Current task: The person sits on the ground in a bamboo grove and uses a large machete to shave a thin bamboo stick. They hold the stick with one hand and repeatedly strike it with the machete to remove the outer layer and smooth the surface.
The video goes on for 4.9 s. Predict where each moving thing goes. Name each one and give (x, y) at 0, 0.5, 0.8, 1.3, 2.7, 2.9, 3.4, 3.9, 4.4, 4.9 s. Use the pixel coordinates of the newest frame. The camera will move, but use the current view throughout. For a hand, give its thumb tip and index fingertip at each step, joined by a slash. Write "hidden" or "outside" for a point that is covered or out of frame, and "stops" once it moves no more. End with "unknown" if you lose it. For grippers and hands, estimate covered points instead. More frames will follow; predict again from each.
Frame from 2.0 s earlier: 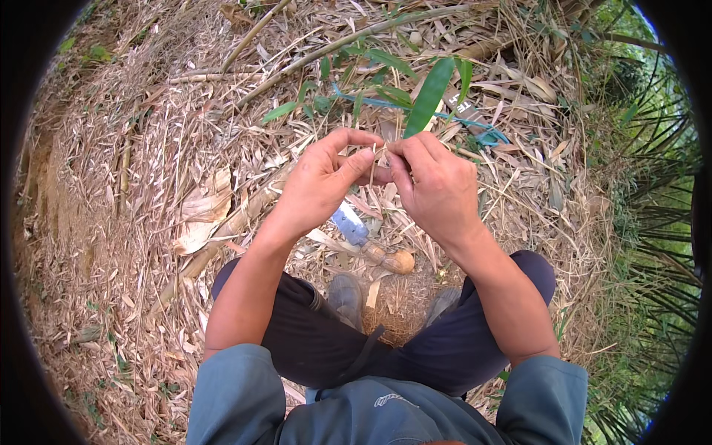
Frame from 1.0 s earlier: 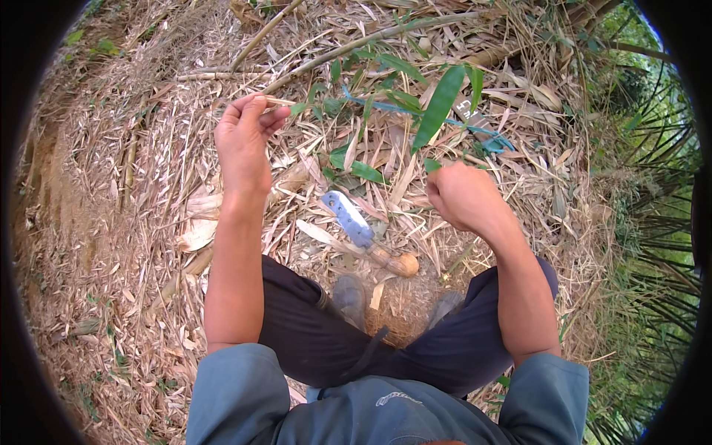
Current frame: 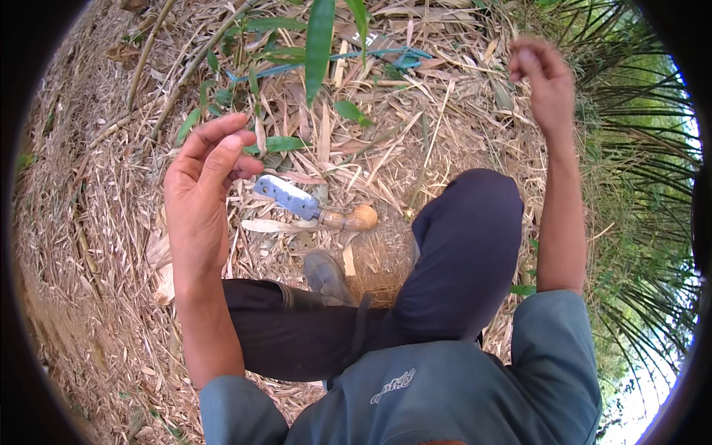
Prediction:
long thin bamboo stick: (433, 142) (433, 142) (439, 118) (213, 13) (140, 66) (124, 79) (115, 107) (110, 113) (100, 129) (100, 140)
left hand: (232, 138)/(240, 119) (259, 130)/(265, 121) (265, 130)/(272, 122) (281, 130)/(268, 100) (247, 183)/(284, 171) (248, 184)/(283, 147) (268, 173)/(269, 187) (268, 169)/(267, 183) (266, 168)/(266, 186) (268, 168)/(270, 178)
right hand: (521, 50)/(511, 43) (428, 178)/(436, 185) (444, 140)/(448, 149) (341, 18)/(350, 24) (269, 165)/(253, 150) (268, 172)/(252, 157) (270, 155)/(262, 141) (275, 138)/(269, 122) (274, 138)/(268, 121) (275, 142)/(270, 128)

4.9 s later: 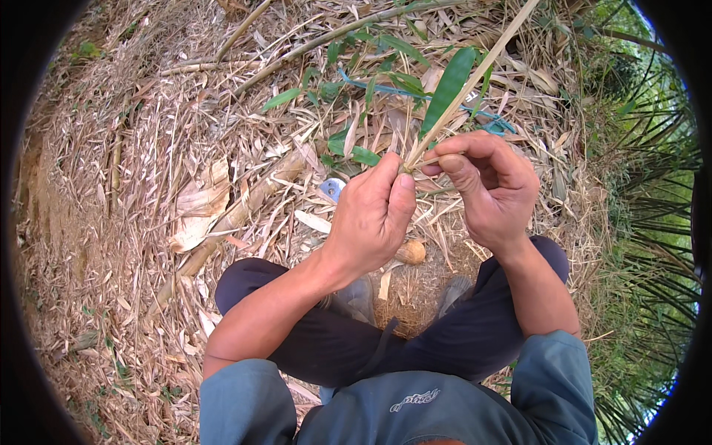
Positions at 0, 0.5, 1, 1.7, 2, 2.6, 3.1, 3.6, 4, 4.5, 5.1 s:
machete with perforated blade and wooden handle: (403, 250) (403, 250) (403, 250) (403, 250) (403, 250) (403, 250) (403, 250) (403, 250) (403, 250) (403, 250) (374, 225)
long thin bamboo stick: (468, 87) (481, 87) (504, 105) (470, 91) (474, 91) (472, 93) (476, 84) (497, 91) (490, 90) (471, 88) (358, 18)
left hand: (414, 177)/(402, 186) (410, 173)/(391, 180) (413, 183)/(395, 182) (423, 171)/(409, 186) (422, 174)/(407, 183) (424, 182)/(407, 193) (414, 159)/(410, 197) (428, 167)/(419, 167) (424, 163)/(416, 176) (417, 155)/(410, 172) (340, 88)/(339, 106)
right hand: (441, 161)/(439, 147) (435, 164)/(441, 152) (437, 168)/(446, 163) (443, 146)/(441, 144) (454, 141)/(450, 142) (438, 149)/(435, 156) (452, 121)/(442, 128) (463, 119)/(447, 130) (457, 120)/(445, 132) (456, 110)/(441, 120) (383, 252)/(390, 231)

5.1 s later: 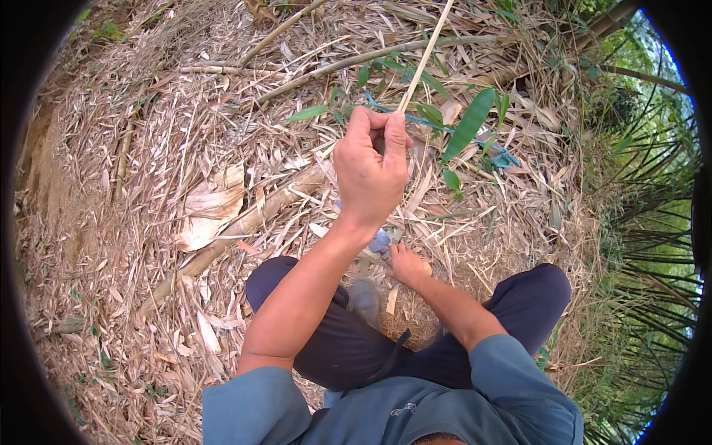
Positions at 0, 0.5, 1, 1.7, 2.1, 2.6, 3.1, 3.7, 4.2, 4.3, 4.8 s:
machete with perforated blade and wooden handle: (382, 244) (425, 209) (540, 105) (473, 125) (504, 119) (505, 118) (496, 121) (513, 122) (516, 127) (466, 136) (572, 132)
long thin bamboo stick: (424, 61) (414, 25) (462, 65) (489, 75) (472, 109) (475, 120) (517, 100) (535, 103) (541, 108) (521, 120) (533, 108)
left hand: (402, 117)/(396, 132) (382, 104)/(370, 117) (420, 127)/(405, 136) (437, 142)/(429, 142) (441, 147)/(436, 143) (445, 153)/(439, 150) (452, 160)/(448, 156) (454, 166)/(452, 163) (458, 172)/(454, 167) (456, 175)/(452, 167) (454, 184)/(459, 158)
right hand: (390, 270)/(398, 251) (422, 221)/(432, 222) (513, 184)/(513, 171) (495, 207)/(487, 200) (500, 201)/(498, 204) (502, 199)/(500, 200) (501, 200)/(499, 203) (499, 199)/(495, 202) (493, 204)/(494, 208) (489, 206)/(489, 206) (533, 184)/(537, 159)

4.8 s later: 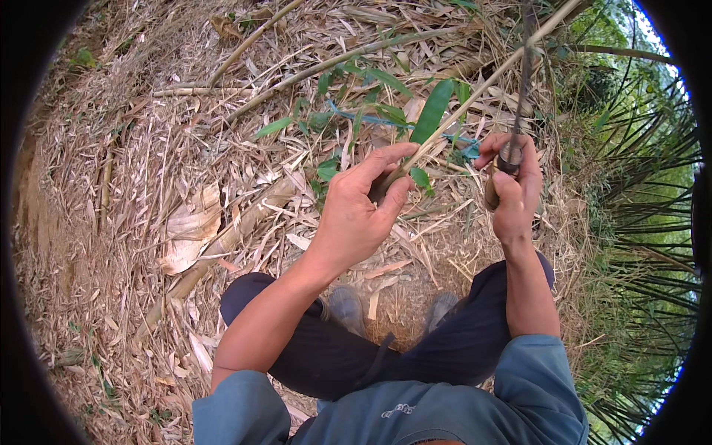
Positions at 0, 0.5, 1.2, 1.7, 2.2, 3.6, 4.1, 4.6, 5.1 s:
machete with perforated blade and wooden handle: (521, 106) (452, 107) (476, 98) (433, 115) (434, 112) (492, 99) (522, 127) (478, 126) (432, 152)
long thin bamboo stick: (481, 90) (486, 71) (451, 126) (481, 103) (480, 102) (450, 97) (454, 91) (427, 133) (488, 107)
left hand: (404, 181)/(407, 153) (407, 174)/(406, 166) (410, 175)/(408, 175) (413, 177)/(409, 175) (408, 177)/(401, 178) (399, 169)/(385, 176) (409, 173)/(407, 178) (408, 172)/(403, 177) (415, 183)/(405, 187)
right hand: (492, 170)/(493, 143) (461, 162)/(476, 145) (464, 153)/(481, 142) (451, 161)/(474, 148) (452, 158)/(477, 145) (461, 151)/(471, 150) (455, 194)/(461, 182) (450, 203)/(449, 203) (438, 211)/(442, 208)

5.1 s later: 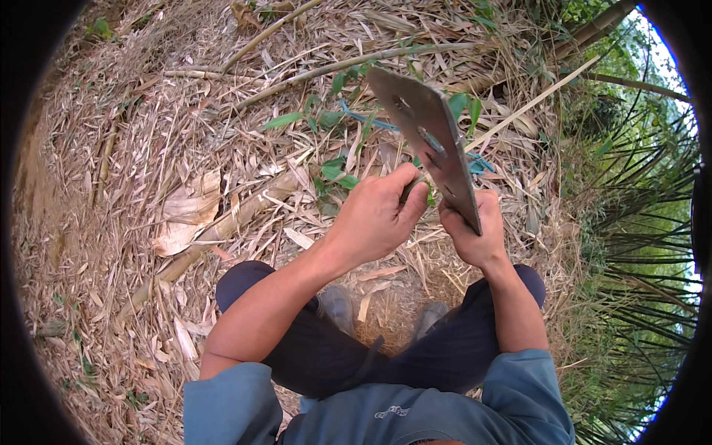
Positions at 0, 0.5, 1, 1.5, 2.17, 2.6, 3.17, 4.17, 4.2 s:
machete with perforated blade and wooden handle: (443, 161) (448, 158) (442, 158) (441, 150) (399, 161) (381, 165) (367, 180) (359, 188) (359, 188)
long thin bamboo stick: (503, 123) (504, 124) (501, 127) (492, 128) (478, 135) (462, 137) (448, 141) stops
left hand: (425, 189)/(415, 192) (422, 188)/(419, 192) (422, 189)/(420, 193) (418, 187)/(414, 188) (416, 196)/(398, 194) (409, 199)/(395, 200) (404, 204)/(386, 206) (393, 210)/(378, 207) (394, 209)/(379, 207)
right hand: (442, 219)/(446, 216) (440, 216)/(443, 216) (440, 217)/(440, 213) (435, 214)/(436, 217) (430, 217)/(434, 221) (419, 218)/(425, 222) (414, 221)/(419, 225) (402, 225)/(406, 228) (402, 225)/(407, 229)

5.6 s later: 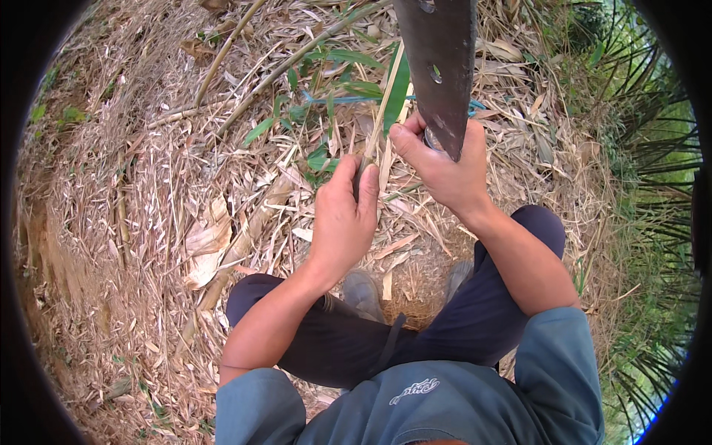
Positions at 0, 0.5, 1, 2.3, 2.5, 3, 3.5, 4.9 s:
machete with perforated blade and wooden handle: (441, 83) (442, 75) (440, 72) (333, 137) (337, 130) (345, 125) (345, 137) (392, 92)
long thin bamboo stick: (388, 89) (405, 97) (405, 99) (392, 67) (394, 68) (401, 66) (389, 82) (411, 65)
left hand: (378, 170)/(369, 173) (380, 172)/(371, 176) (383, 170)/(374, 180) (358, 155)/(361, 175) (357, 156)/(360, 172) (358, 158)/(357, 164) (361, 163)/(357, 176) (381, 166)/(367, 169)
right hand: (394, 132)/(402, 135) (392, 126)/(399, 133) (399, 135)/(404, 140) (386, 183)/(390, 182) (386, 180)/(391, 180) (388, 179)/(396, 180) (386, 182)/(400, 188) (387, 158)/(396, 152)

